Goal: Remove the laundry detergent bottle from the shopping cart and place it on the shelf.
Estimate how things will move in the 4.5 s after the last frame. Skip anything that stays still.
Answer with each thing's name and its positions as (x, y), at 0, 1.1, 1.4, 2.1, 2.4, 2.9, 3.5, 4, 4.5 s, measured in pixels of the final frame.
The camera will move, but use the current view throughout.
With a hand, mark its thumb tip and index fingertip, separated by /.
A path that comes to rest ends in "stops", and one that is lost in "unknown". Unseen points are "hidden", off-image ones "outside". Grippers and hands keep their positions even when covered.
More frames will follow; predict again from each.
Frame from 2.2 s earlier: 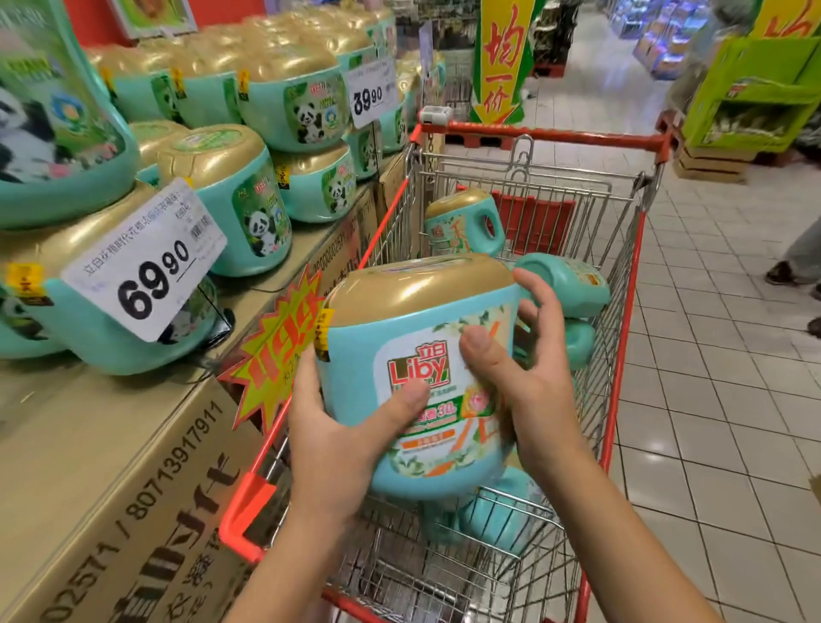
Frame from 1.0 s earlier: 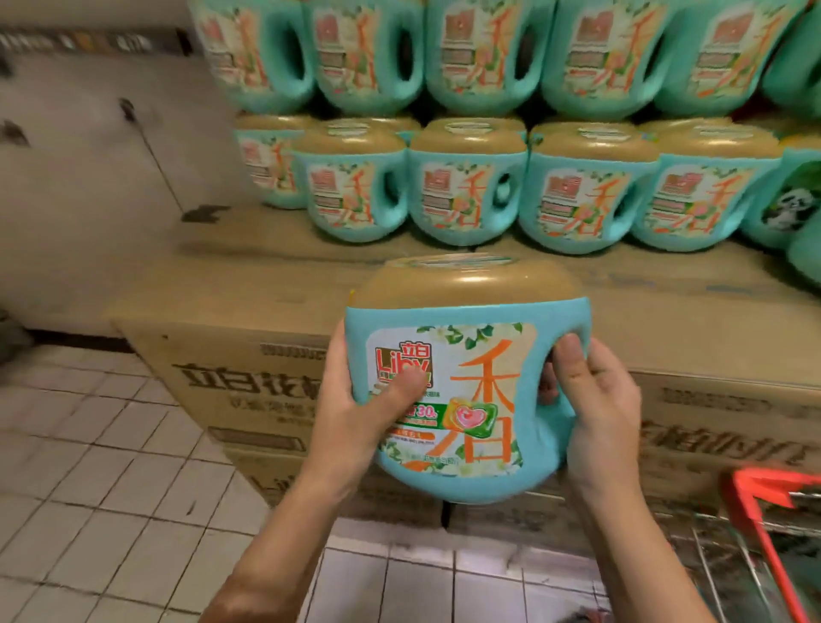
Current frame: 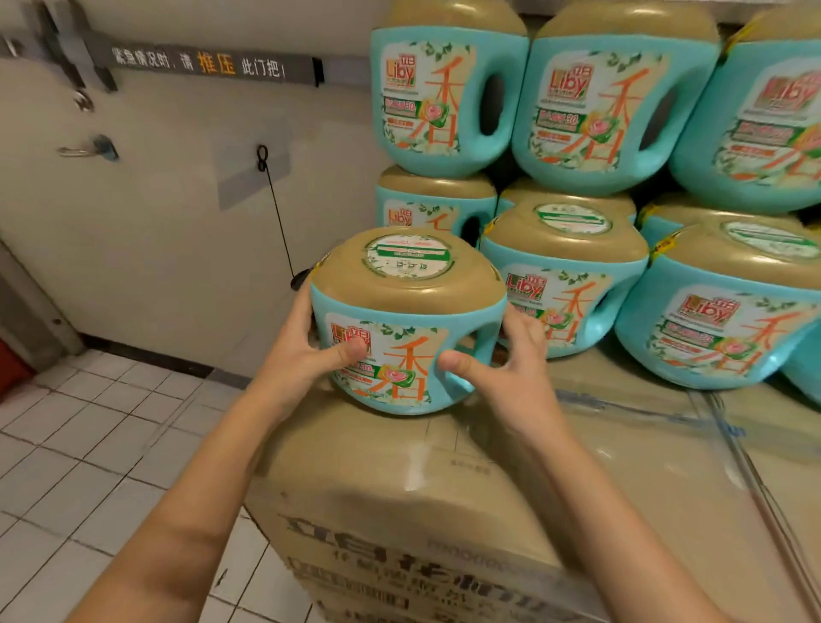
teal detergent bottle with gold cap: (408, 321) (396, 255) (396, 256) (391, 253) (391, 253) hidden hidden hidden hidden
left hand: (373, 348)/(340, 273) (366, 256)/(354, 219) (371, 259)/(350, 222) (444, 364)/(460, 352) (579, 535)/(610, 537) outside unknown
right hand: (431, 361)/(473, 296) (526, 283)/(590, 234) (524, 283)/(592, 230) (656, 471)/(659, 452) outside unknown

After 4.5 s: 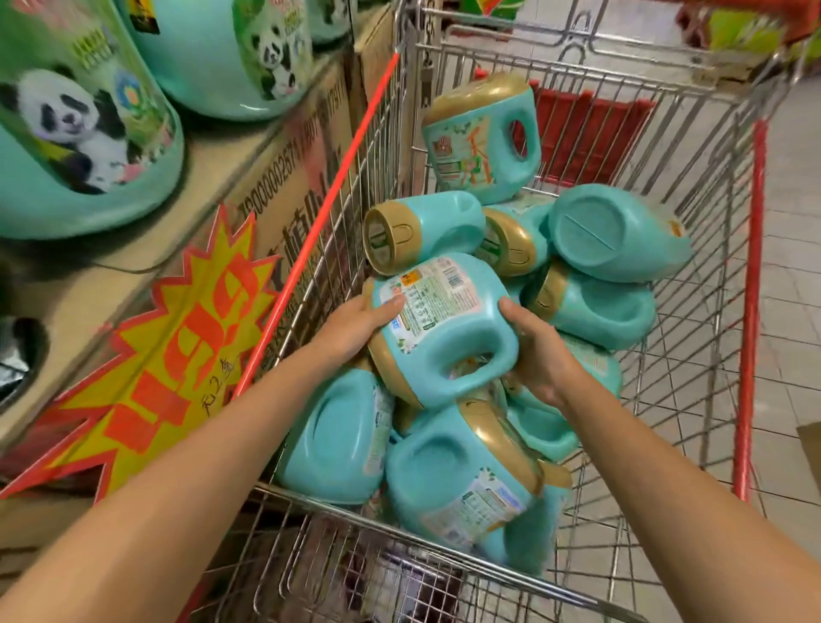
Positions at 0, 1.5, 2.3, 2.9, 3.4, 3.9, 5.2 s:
teal detergent bottle with gold cap: (443, 330) (481, 543) (452, 615) hidden hidden hidden hidden
left hand: (406, 297)/(404, 301) (416, 494)/(428, 457) outside/(346, 464) unknown
right hand: (496, 306)/(474, 309) outside/(541, 542) outside/(571, 431) unknown

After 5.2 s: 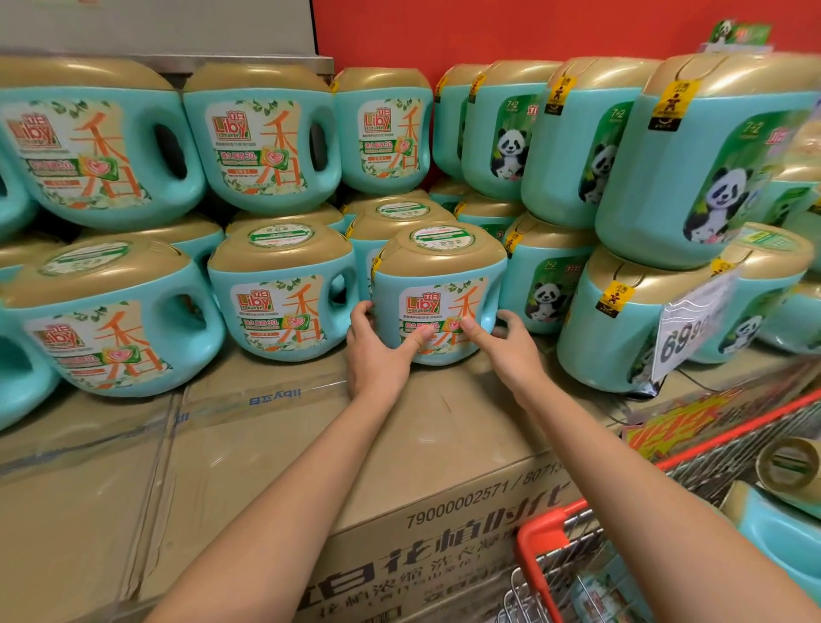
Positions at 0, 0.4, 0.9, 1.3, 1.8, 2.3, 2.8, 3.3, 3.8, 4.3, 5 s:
teal detergent bottle with gold cap: hidden outside outside outside outside outside outside outside outside outside (687, 514)
left hand: (431, 328)/(372, 306) (465, 406)/(458, 386) (687, 566)/(704, 557) outside/(785, 612) outside outside/(818, 608) outside outside outside outside (626, 509)/(553, 422)
right hand: (463, 320)/(492, 308) (556, 423)/(554, 410) outside outside outside outside outside outside outside outside (742, 504)/(718, 453)

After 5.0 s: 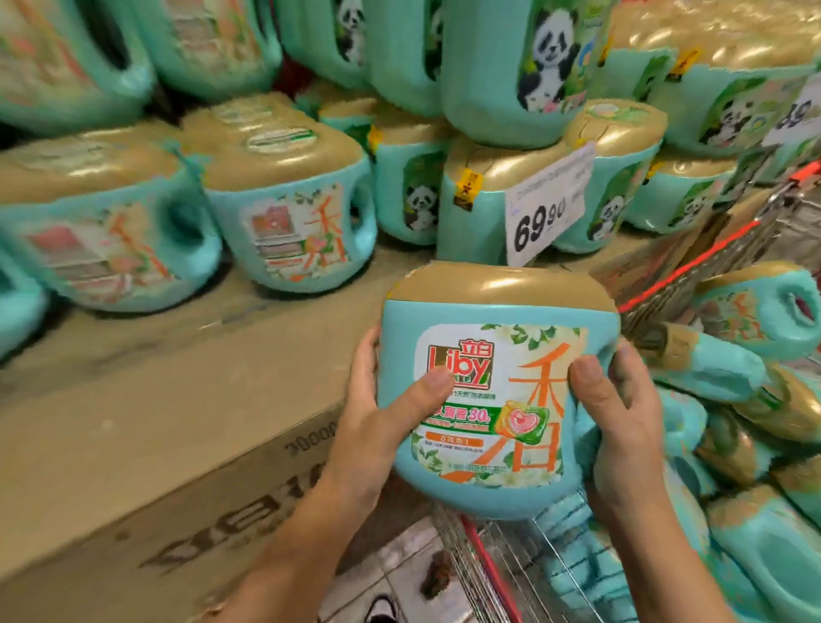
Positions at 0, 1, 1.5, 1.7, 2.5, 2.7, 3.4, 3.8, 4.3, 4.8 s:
teal detergent bottle with gold cap: (498, 389) (40, 330) (80, 287) (73, 286) (64, 277) stops
teal detergent bottle with gold cap: (549, 415) (549, 415) (549, 415) (549, 415) (549, 415) (549, 415) (557, 426) (549, 430) (617, 420) (699, 421)
left hand: (443, 397)/(401, 327) outside (68, 327)/(16, 295) (66, 329)/(13, 292) (351, 385)/(358, 381) (495, 366)/(499, 360) (585, 422)/(556, 406) (586, 448)/(542, 403) (642, 414)/(606, 405) (714, 451)/(668, 365)
right hand: (556, 370)/(552, 329) (111, 356)/(204, 237) (148, 307)/(207, 236) (153, 295)/(211, 235) (539, 434)/(532, 424) (631, 432)/(627, 422) (597, 446)/(598, 462) (587, 447)/(571, 448) (652, 436)/(669, 437) (734, 451)/(767, 444)

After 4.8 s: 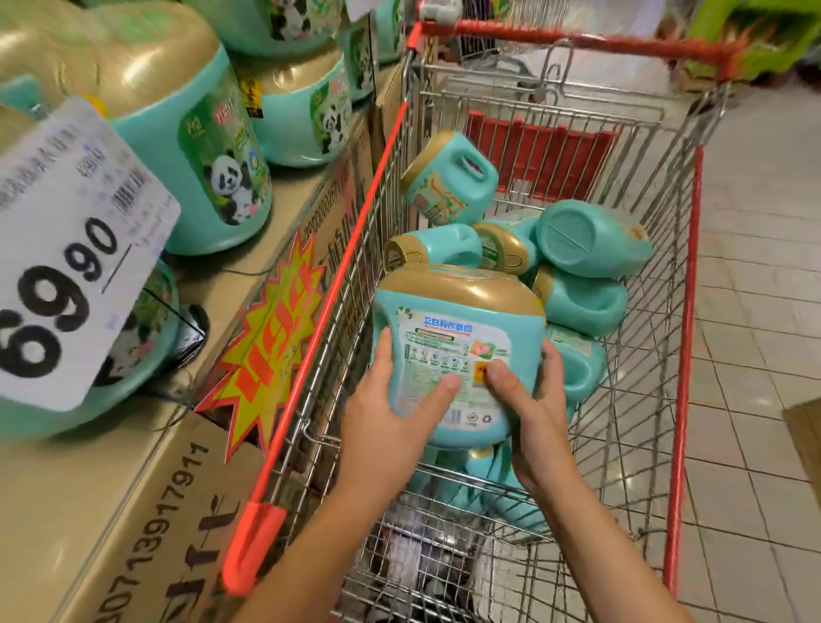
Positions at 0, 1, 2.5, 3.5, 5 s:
teal detergent bottle with gold cap: (459, 353) (475, 361) hidden hidden hidden
left hand: (479, 402)/(406, 319) (430, 367)/(424, 319) unknown
right hand: (495, 369)/(512, 333) (525, 357)/(486, 336) unknown

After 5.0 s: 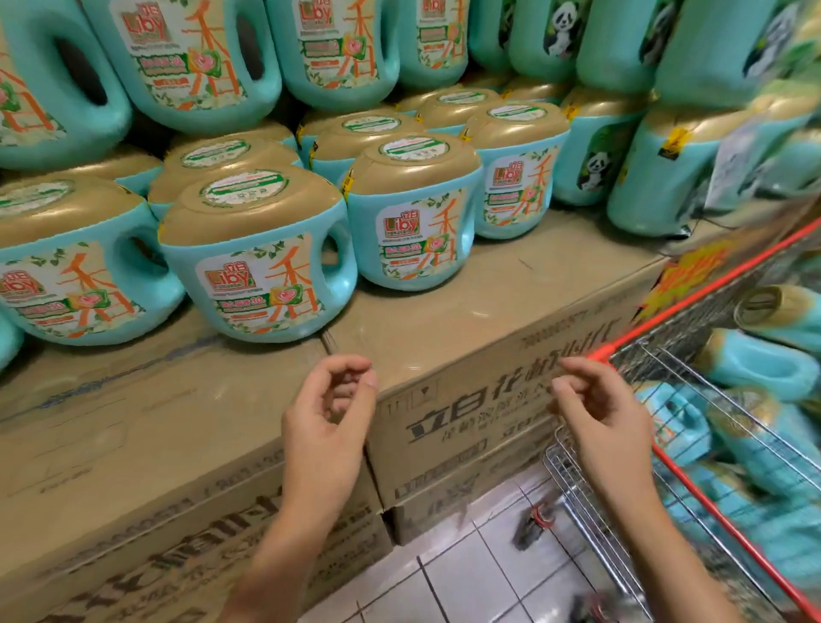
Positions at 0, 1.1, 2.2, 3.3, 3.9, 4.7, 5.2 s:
teal detergent bottle with gold cap: hidden (804, 424) (804, 426) outside outside outside (594, 398)
left hand: (387, 381)/(392, 371) (777, 372)/(761, 376) outside/(767, 381) outside outside outside/(795, 347) (632, 436)/(499, 370)
right hand: (563, 389)/(565, 372) outside outside outside outside outside (649, 428)/(644, 330)

